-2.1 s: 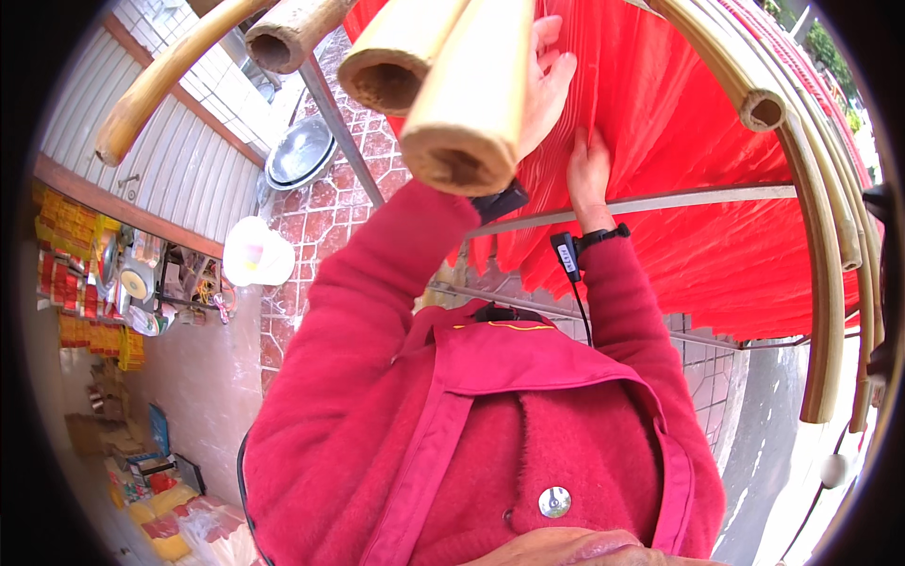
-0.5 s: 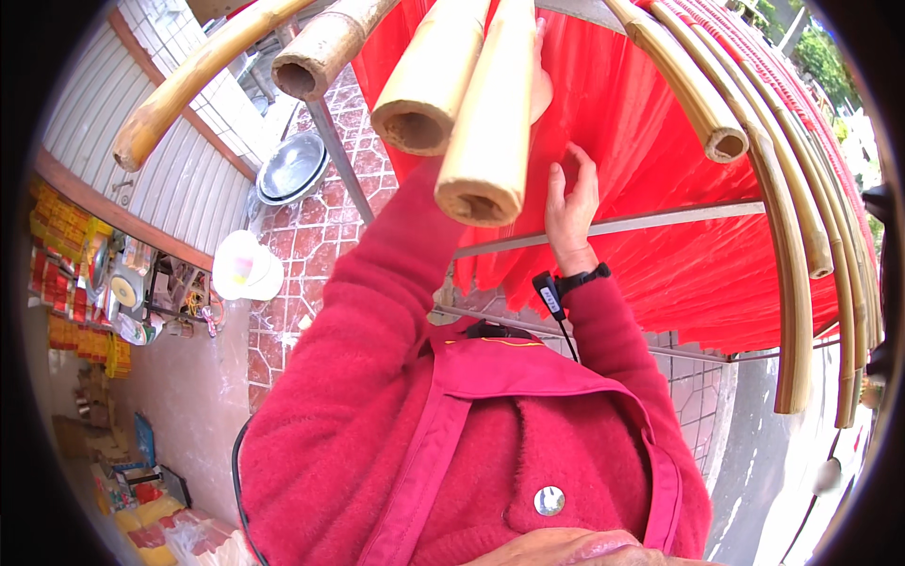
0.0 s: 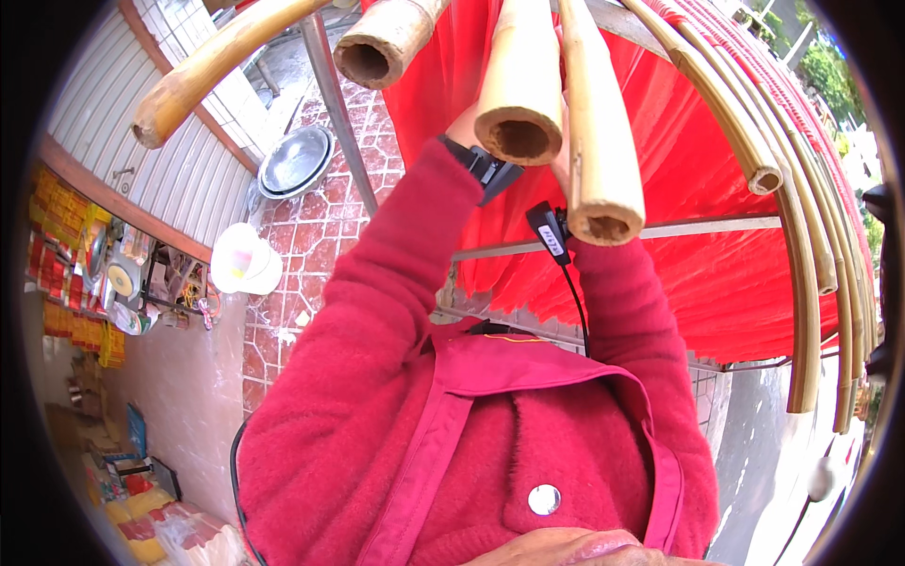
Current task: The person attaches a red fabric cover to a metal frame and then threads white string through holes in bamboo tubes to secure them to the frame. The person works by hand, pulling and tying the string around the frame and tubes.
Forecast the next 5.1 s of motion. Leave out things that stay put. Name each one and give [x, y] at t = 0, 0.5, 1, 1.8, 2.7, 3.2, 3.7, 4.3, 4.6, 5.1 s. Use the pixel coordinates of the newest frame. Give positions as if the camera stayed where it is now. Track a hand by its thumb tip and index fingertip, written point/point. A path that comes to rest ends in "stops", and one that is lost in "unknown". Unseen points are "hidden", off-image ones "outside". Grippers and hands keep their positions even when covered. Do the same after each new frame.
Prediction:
red hanging fabric strands: [651, 163] [652, 156] [657, 159] [660, 165] [534, 186] [534, 188] [541, 182] [602, 176] [598, 193] [603, 184]
left hand: [552, 57]/[557, 33] [548, 52]/[545, 24] [531, 63]/[528, 12] [524, 110]/[545, 95] [541, 101]/[557, 73] [533, 94]/[537, 77] [546, 93]/[557, 86] [517, 166]/[517, 161] [492, 163]/[489, 153] [494, 169]/[496, 154]
right hand: [545, 58]/[561, 32] [542, 24]/[549, 13] [559, 43]/[584, 20] [547, 52]/[548, 25] [545, 51]/[565, 32] [561, 53]/[581, 31] [566, 79]/[546, 64] [529, 144]/[528, 121] [538, 157]/[545, 135] [550, 158]/[554, 135]

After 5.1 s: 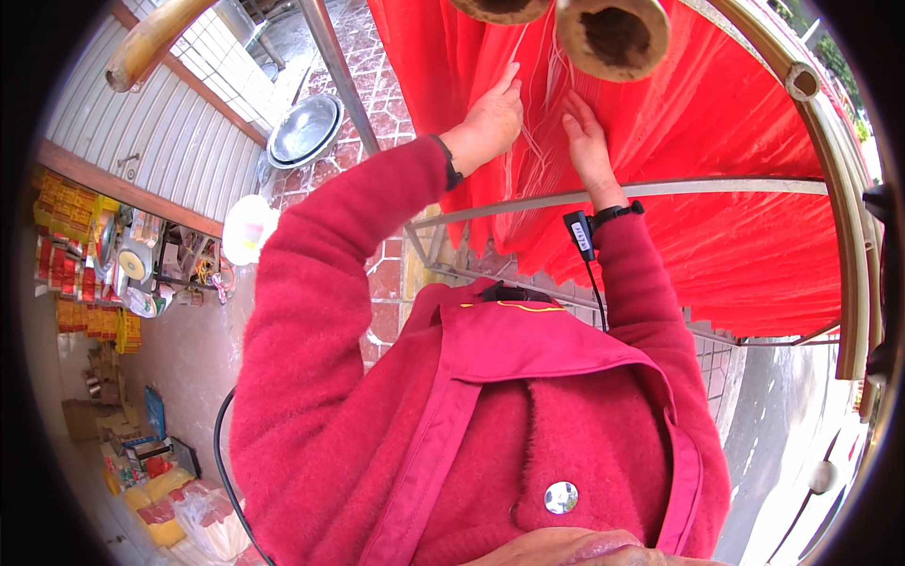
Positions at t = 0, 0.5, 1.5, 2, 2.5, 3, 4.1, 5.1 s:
red hanging fabric strands: [622, 141] [624, 141] [671, 142] [659, 134] [551, 167] [549, 153] [706, 148] [631, 156]
left hand: [509, 125]/[510, 109] [526, 167]/[533, 148] [533, 158]/[536, 152] [567, 65]/[557, 50] [542, 62]/[533, 58] [525, 67]/[516, 59] [522, 128]/[527, 114] [508, 155]/[509, 148]
right hand: [567, 114]/[570, 91] [554, 121]/[546, 111] [565, 127]/[561, 116] [551, 131]/[548, 117] [546, 121]/[547, 96] [570, 117]/[583, 84] stops

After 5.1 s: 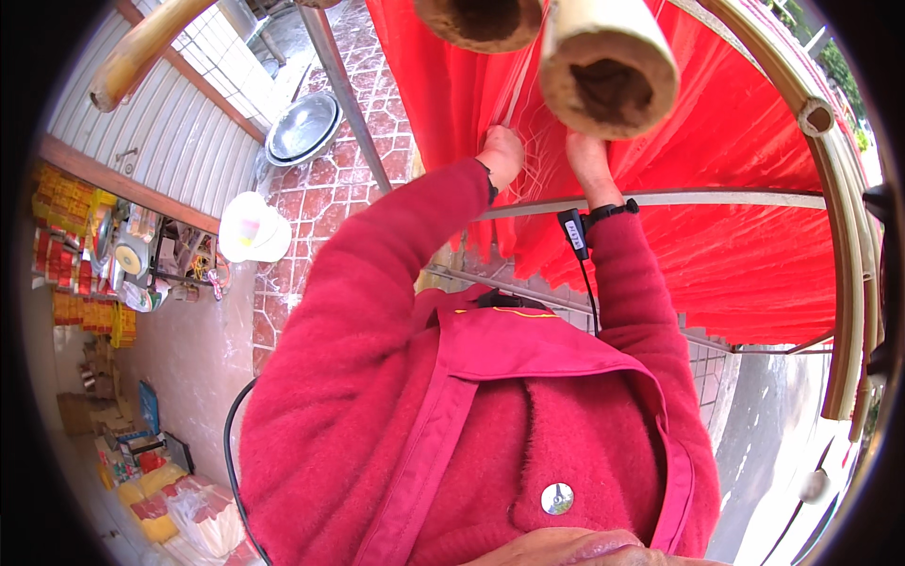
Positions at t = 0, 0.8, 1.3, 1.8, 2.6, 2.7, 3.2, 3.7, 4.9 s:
red hanging fabric strands: [629, 163] [633, 147] [646, 149] [667, 150] [547, 151] [552, 150] [544, 147] [638, 130] [661, 152]
left hand: [505, 159]/[506, 152] [580, 69]/[576, 29] [532, 66]/[557, 33] [527, 62]/[540, 37] [547, 75]/[563, 50] [540, 70]/[558, 46] [524, 70]/[541, 47] [529, 88]/[533, 80] [573, 124]/[575, 101]
right hand: [571, 122]/[584, 86] [561, 121]/[572, 86] [560, 125]/[572, 91] [564, 123]/[577, 84] [557, 75]/[560, 47] [562, 76]/[564, 44] [577, 75]/[590, 45] [564, 98]/[558, 68] [567, 166]/[556, 155]

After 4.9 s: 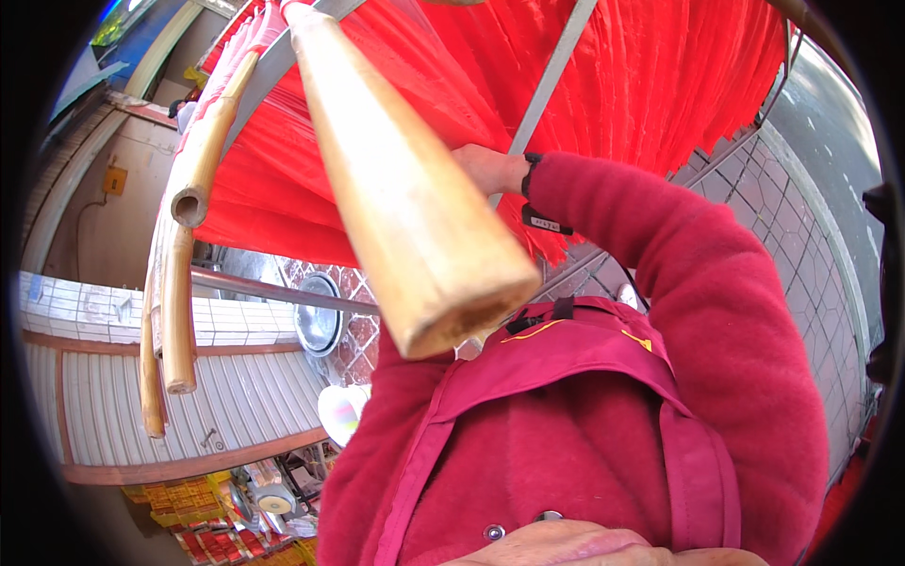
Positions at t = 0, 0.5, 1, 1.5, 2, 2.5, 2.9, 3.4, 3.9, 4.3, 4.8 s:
red hanging fabric strands: [495, 92] [502, 78] [425, 152] [451, 94] [462, 104] [434, 167] [433, 184] [438, 174] [459, 105] [432, 162] [481, 68]
left hand: [423, 156]/[407, 140] [388, 136]/[360, 126] [347, 154]/[344, 154] [372, 142]/[346, 149] [371, 92]/[336, 110] [334, 121]/[317, 130] [356, 112]/[318, 125] [339, 125]/[316, 128] [340, 128]/[317, 129] [339, 133]/[312, 133] [417, 134]/[405, 123]
right hand: [451, 186]/[440, 187] [443, 175]/[427, 173] [447, 139]/[427, 116] [445, 156]/[413, 130] [416, 151]/[398, 131] [414, 129]/[385, 90] [412, 141]/[391, 119] [413, 128]/[395, 94] [371, 134]/[353, 88] [412, 114]/[389, 90] [440, 130]/[430, 123]

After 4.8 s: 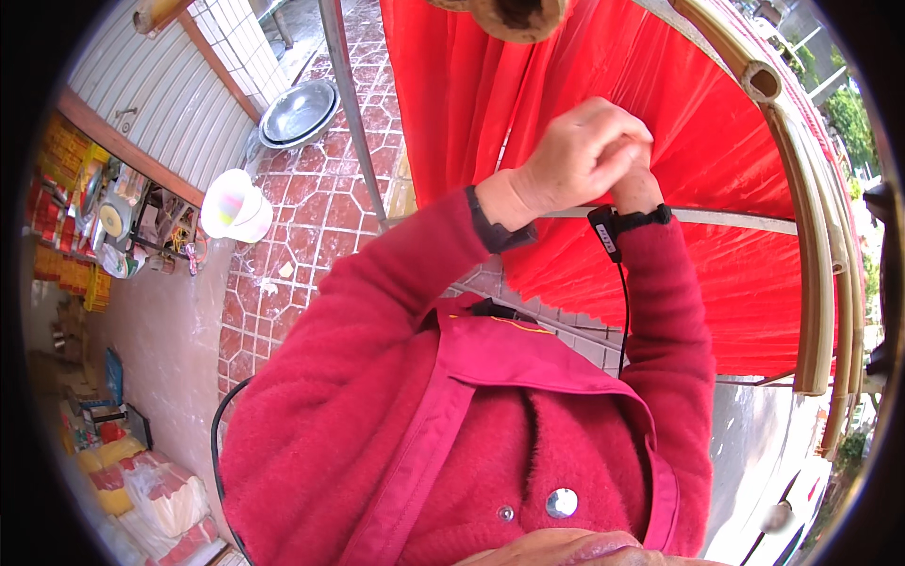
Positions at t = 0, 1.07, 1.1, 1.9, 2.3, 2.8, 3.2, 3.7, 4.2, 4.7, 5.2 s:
red hanging fabric strands: [665, 156] [578, 160] [578, 160] [579, 166] [641, 161] [649, 156] [651, 173] [587, 167] stops
left hand: [627, 146]/[638, 135] [577, 97]/[590, 64] [581, 100]/[593, 66] [581, 107]/[562, 60] [591, 114]/[585, 71] [627, 66]/[612, 32] [607, 64]/[599, 40] [589, 70]/[593, 36] [580, 87]/[602, 57] [553, 74]/[564, 40] [547, 95]/[566, 73]
right hand: [593, 141]/[592, 128] [602, 120]/[606, 85] [598, 120]/[602, 85] [592, 118]/[605, 99] [587, 118]/[599, 99] [597, 96]/[595, 84] [595, 82]/[611, 55] [615, 95]/[641, 69] [611, 97]/[629, 63] [611, 96]/[630, 64] [606, 103]/[616, 68]

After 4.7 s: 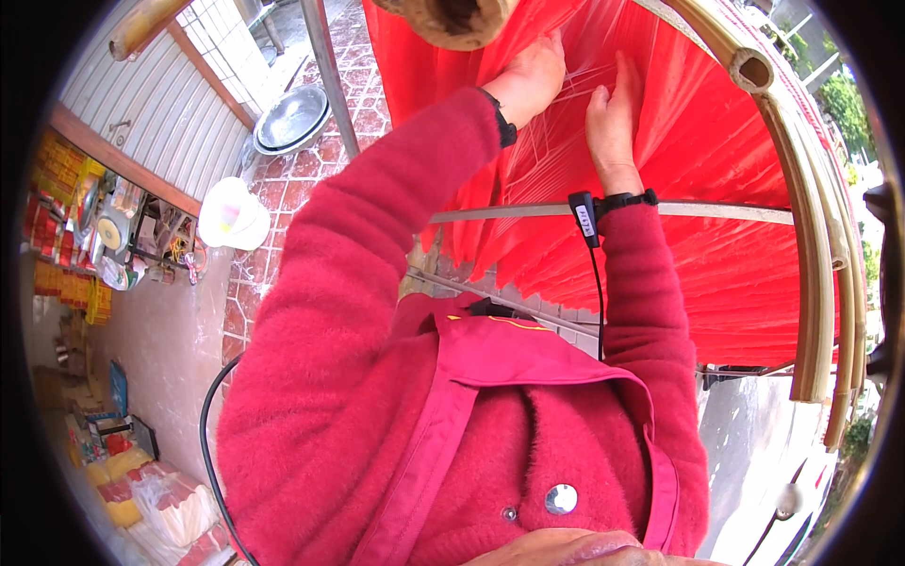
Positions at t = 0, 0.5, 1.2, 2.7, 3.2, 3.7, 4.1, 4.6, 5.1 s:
red hanging fabric strands: [573, 156] [574, 157] [579, 152] [644, 155] [649, 151] [591, 146] [592, 148] [580, 151] [609, 149]
left hand: [542, 65]/[551, 30] [537, 85]/[555, 63] [544, 85]/[539, 75] [595, 92]/[597, 84] [588, 104]/[591, 93] [556, 74]/[561, 41] [536, 100]/[544, 82] [532, 119]/[545, 98] [539, 130]/[552, 103]
right hand: [600, 82]/[618, 50] [596, 90]/[604, 54] [596, 84]/[605, 53] [606, 68]/[598, 52] [586, 37]/[599, 30] [612, 48]/[637, 40] [603, 53]/[627, 35] [579, 60]/[593, 33] [547, 99]/[563, 83]

